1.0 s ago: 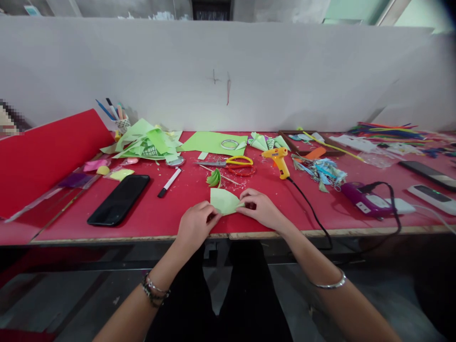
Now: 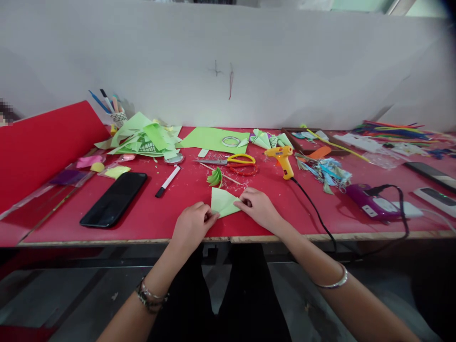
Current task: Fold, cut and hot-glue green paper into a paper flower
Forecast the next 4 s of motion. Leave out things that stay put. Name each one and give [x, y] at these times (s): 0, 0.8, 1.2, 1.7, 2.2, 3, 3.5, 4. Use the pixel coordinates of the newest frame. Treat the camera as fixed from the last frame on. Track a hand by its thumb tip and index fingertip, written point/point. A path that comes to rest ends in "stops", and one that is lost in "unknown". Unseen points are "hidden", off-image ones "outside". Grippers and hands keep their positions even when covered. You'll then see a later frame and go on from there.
left hand: [217, 214]/[210, 221] [240, 232]/[231, 209] [221, 215]/[216, 221] [216, 213]/[211, 220] [206, 213]/[206, 213] [245, 251]/[235, 217] [238, 256]/[230, 219] [237, 253]/[230, 219]
right hand: [235, 202]/[244, 209] [234, 206]/[238, 208] [232, 209]/[234, 212] [233, 204]/[243, 208] [233, 205]/[241, 208] [233, 205]/[241, 208] [231, 206]/[239, 207] [249, 201]/[245, 192]

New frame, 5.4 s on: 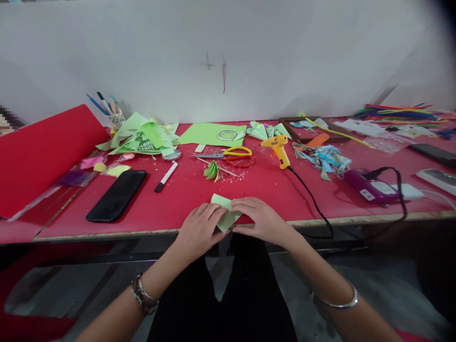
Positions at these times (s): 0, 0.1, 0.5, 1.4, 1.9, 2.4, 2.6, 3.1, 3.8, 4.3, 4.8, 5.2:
folded light green paper: [226, 212] [226, 211] [225, 205] [225, 205] [226, 204] [225, 204] [225, 204] [225, 203] [222, 201] [223, 201] [229, 204] [226, 204]
left hand: [225, 229]/[227, 213] [227, 228]/[227, 213] [226, 212]/[223, 211] [222, 208]/[216, 215] [219, 206]/[214, 216] [216, 207]/[213, 214] [215, 205]/[213, 213] [215, 205]/[209, 209] [247, 242]/[242, 210] [246, 243]/[242, 210] [230, 210]/[229, 204] [224, 213]/[225, 201]
right hand: [234, 230]/[229, 215] [234, 227]/[230, 215] [234, 217]/[231, 214] [241, 206]/[239, 207] [242, 204]/[245, 207] [242, 204]/[245, 208] [243, 203]/[245, 208] [244, 204]/[245, 207] [247, 203]/[247, 206] [254, 213]/[242, 208] [245, 209]/[243, 204] [245, 207]/[243, 210]

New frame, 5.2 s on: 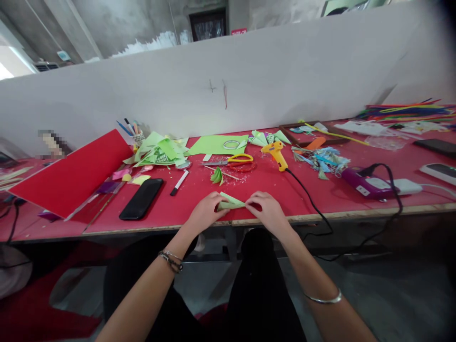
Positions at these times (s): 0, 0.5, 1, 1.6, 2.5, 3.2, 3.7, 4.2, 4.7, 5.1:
left hand: [228, 210]/[229, 200] [226, 201]/[222, 207] [225, 200]/[223, 205] [225, 201]/[222, 206] [217, 202]/[216, 198] [233, 228]/[233, 214] [221, 223]/[218, 221] [224, 218]/[219, 217] [233, 204]/[230, 182] [224, 196]/[219, 180]
right hand: [246, 205]/[245, 207] [245, 203]/[247, 206] [246, 203]/[248, 206] [256, 203]/[253, 201] [237, 220]/[234, 207] [239, 221]/[231, 208] [242, 221]/[237, 207] [240, 207]/[238, 201] [241, 200]/[241, 203] [237, 199]/[239, 202]

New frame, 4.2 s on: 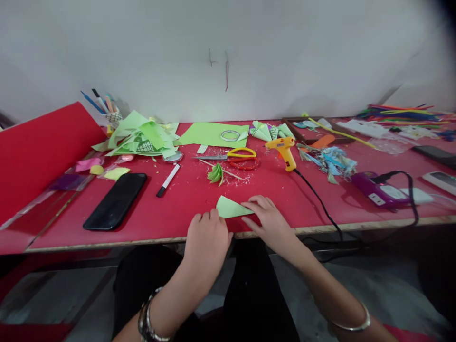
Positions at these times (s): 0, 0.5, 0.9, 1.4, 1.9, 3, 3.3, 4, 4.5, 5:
folded light green paper: [231, 208] [235, 200] [231, 201] [225, 198] [214, 193] [204, 156] [189, 140] [170, 128] [165, 128] [166, 132]
scissors with yellow and red handles: [231, 158] [231, 158] [231, 158] [231, 158] [229, 157] [236, 138] [250, 131] [224, 153] [223, 154] [221, 157]
left hand: [227, 230]/[219, 227] [238, 212]/[235, 185] [228, 202]/[220, 181] [229, 201]/[231, 196] [218, 193]/[220, 192] [205, 165]/[200, 178] [190, 148]/[184, 164] [171, 136]/[174, 153] [167, 137]/[171, 154] [171, 140]/[174, 157]
right hand: [245, 216]/[242, 207] [248, 207]/[246, 211] [243, 207]/[244, 209] [224, 210]/[223, 208] [243, 159]/[234, 158] [236, 148]/[240, 142] [240, 131]/[238, 148] [222, 162]/[233, 168] [223, 169]/[227, 168] [222, 170]/[226, 172]

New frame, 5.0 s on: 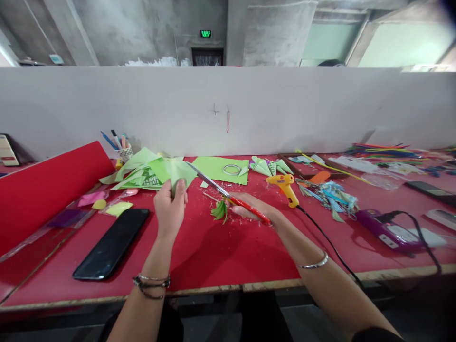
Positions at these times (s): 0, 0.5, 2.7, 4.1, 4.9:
folded light green paper: [179, 174] [182, 177] [165, 173] [182, 184] [183, 186]
left hand: [183, 181]/[183, 197] [185, 181]/[183, 197] [168, 178]/[168, 190] [183, 188]/[179, 201] [181, 186]/[176, 202]

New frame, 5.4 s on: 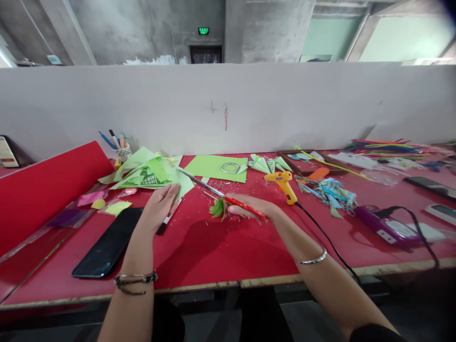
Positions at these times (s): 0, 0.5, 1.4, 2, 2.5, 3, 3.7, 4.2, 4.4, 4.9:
folded light green paper: [182, 185] [185, 187] [177, 182] [178, 182] [180, 182] [183, 184] [210, 200] [227, 208] [230, 214] [244, 232]
scissors with yellow and red handles: [223, 197] [225, 196] [222, 195] [223, 196] [225, 197] [227, 190] [233, 195] [244, 197] stops
left hand: [180, 185]/[174, 202] [184, 190]/[177, 206] [175, 182]/[177, 199] [176, 183]/[178, 200] [178, 183]/[180, 201] [183, 186]/[183, 199] [215, 210]/[211, 199] [227, 222]/[224, 216] [232, 223]/[224, 199] [232, 238]/[230, 237]
right hand: [227, 211]/[226, 214] [226, 207]/[229, 212] [223, 212]/[226, 209] [224, 211]/[224, 209] [223, 205]/[230, 213] [224, 197]/[233, 202] [225, 192]/[224, 200] [236, 212]/[246, 217] [238, 216]/[254, 221] [241, 218]/[244, 224]

